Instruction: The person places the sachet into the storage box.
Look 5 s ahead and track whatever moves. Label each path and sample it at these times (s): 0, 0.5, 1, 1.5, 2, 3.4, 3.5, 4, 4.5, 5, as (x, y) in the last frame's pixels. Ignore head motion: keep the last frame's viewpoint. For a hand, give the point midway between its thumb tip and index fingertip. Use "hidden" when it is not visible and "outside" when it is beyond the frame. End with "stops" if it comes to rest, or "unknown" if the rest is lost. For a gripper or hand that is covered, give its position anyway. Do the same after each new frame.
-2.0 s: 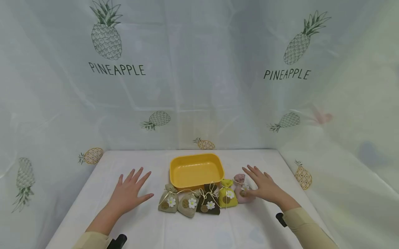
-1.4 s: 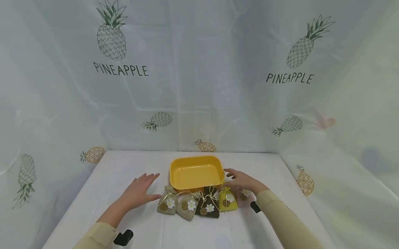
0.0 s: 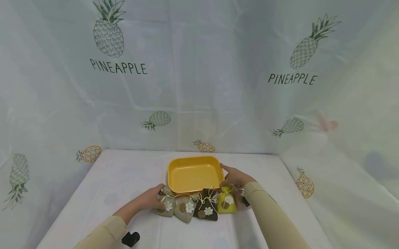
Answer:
olive-beige cloth sachet: (166, 203) (162, 198) (174, 175) (183, 163) (185, 162) (183, 165) stops
left hand: (165, 203) (161, 198) (172, 176) (180, 163) (182, 164) (177, 162) (177, 163) (185, 180) (189, 203) (189, 211)

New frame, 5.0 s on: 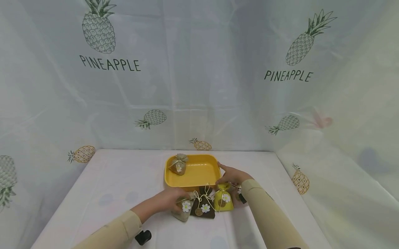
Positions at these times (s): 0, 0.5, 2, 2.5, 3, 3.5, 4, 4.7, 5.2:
beige cloth sachet: (183, 210) (183, 210) (199, 165) (198, 162) (195, 165) stops
left hand: (186, 210) (185, 212) (202, 167) (199, 163) (197, 166) (195, 167) (200, 169) (209, 196) (208, 210)

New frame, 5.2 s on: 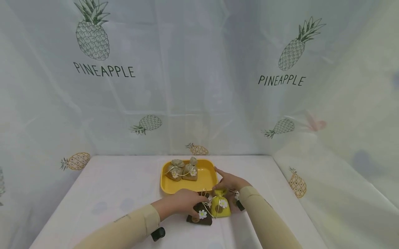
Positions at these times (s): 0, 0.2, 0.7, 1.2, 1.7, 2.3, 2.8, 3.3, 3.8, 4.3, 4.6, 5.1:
dark brown cloth sachet: (201, 213) (202, 214) (201, 213) (204, 212) (204, 193) (209, 172) (211, 168) (210, 168) (210, 172) stops
left hand: (204, 215) (204, 218) (204, 217) (206, 217) (206, 197) (211, 175) (210, 171) (208, 169) (207, 176) (208, 174) (209, 177) (214, 190)

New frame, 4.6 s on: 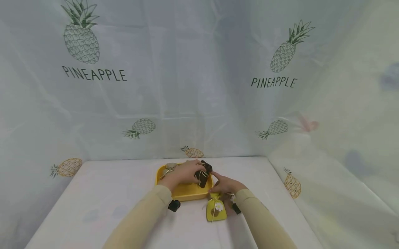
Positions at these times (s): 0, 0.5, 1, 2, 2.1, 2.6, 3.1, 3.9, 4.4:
yellow cloth sachet: (216, 209) (216, 209) (216, 209) (217, 210) (217, 211) (212, 214) (198, 196) (175, 182) (174, 185)
left hand: (204, 180) (209, 193) (213, 203) (219, 214) (219, 215) (214, 222) (198, 206) (174, 189) (172, 194)

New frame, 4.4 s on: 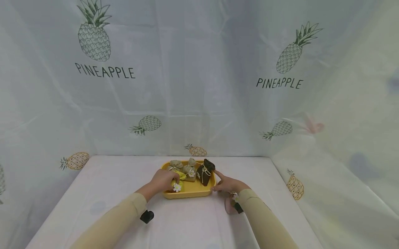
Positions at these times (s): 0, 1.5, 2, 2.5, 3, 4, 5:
pink cloth sachet: (231, 204) (231, 204) (231, 204) (235, 202) (234, 202) (219, 211) (198, 176)
left hand: (175, 191) (214, 199) (226, 208) (234, 208) (233, 203) (217, 213) (194, 180)

